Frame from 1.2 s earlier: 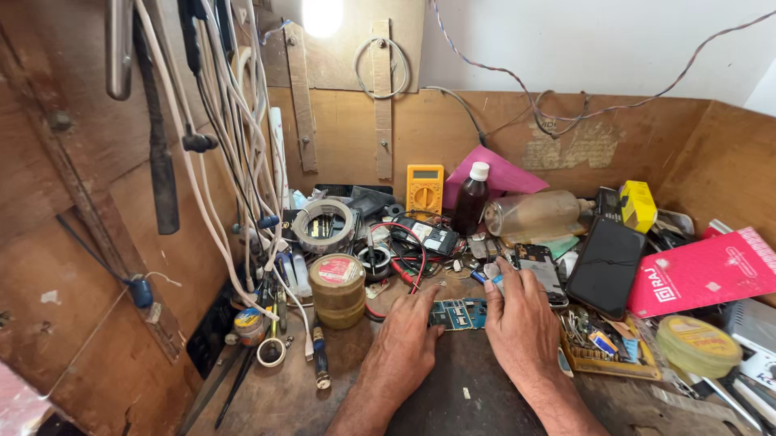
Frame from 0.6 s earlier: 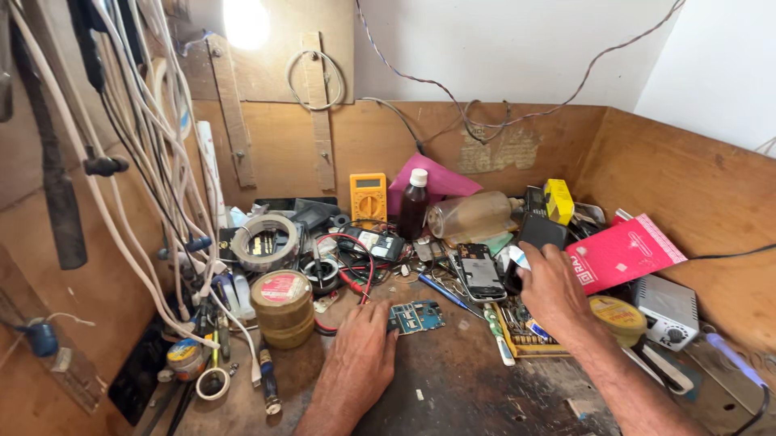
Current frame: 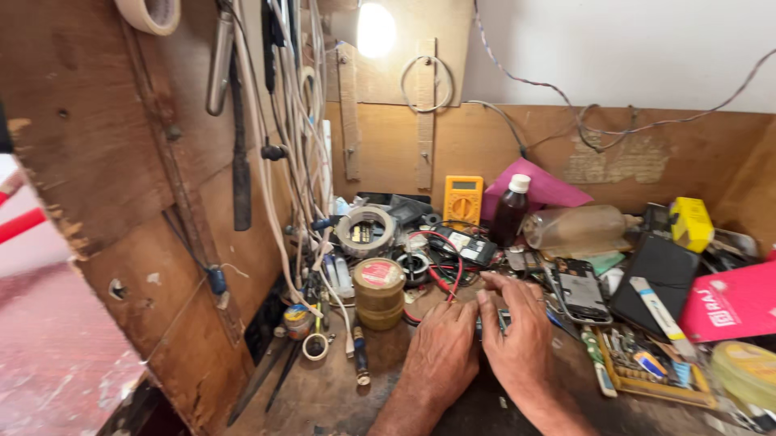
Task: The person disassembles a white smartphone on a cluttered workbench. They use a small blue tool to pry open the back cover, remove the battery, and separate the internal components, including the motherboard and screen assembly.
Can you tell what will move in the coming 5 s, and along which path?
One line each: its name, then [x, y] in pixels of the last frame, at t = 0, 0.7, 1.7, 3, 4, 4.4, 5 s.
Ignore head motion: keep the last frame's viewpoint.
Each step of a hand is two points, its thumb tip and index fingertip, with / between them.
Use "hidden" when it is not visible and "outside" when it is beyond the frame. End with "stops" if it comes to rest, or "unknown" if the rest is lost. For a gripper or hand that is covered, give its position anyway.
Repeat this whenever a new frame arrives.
small blue-handled screwdriver: [360, 352] hidden [460, 341] [488, 305] [473, 265] [389, 274] [375, 278]
round amber flux jar: [378, 288] [378, 288] [378, 288] [426, 298] [401, 286] [314, 282] [317, 283]
round jar lid with red label: [377, 272] [377, 272] [377, 272] [430, 290] [441, 260] [369, 280] [367, 289]
left hand: [467, 337]/[474, 313] [341, 387]/[339, 340] [463, 366]/[445, 332] [443, 318]/[395, 257] [427, 300]/[368, 256] [351, 281]/[266, 270] [359, 280]/[277, 270]
right hand: [482, 296]/[487, 277] [470, 297]/[475, 290] [462, 316]/[451, 322] [462, 299]/[467, 285] [439, 277]/[455, 280] [369, 306]/[388, 274] [352, 305]/[374, 256]

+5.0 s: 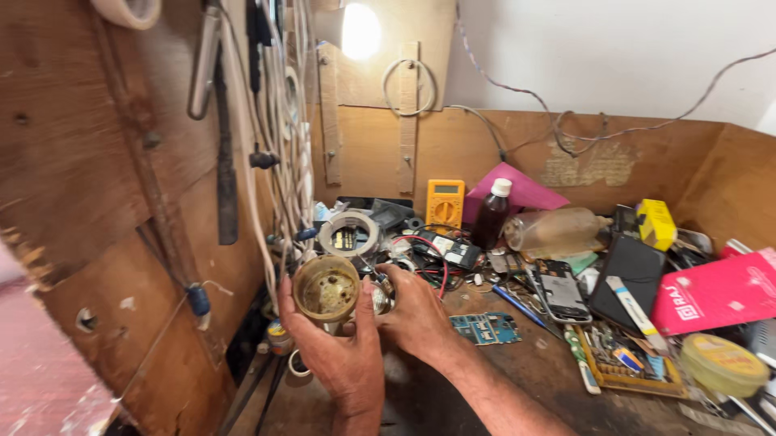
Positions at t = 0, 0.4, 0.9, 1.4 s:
small blue-handled screwdriver: [383, 285] [513, 287] [516, 330] [488, 308]
round amber flux jar: [326, 291] [426, 296] [440, 305] [332, 286]
left hand: [370, 288]/[285, 278] [449, 315]/[406, 266] [446, 331]/[434, 276] [375, 283]/[299, 276]
right hand: [359, 312]/[380, 262] [495, 288]/[494, 264] [497, 333]/[496, 313] [473, 304]/[467, 290]

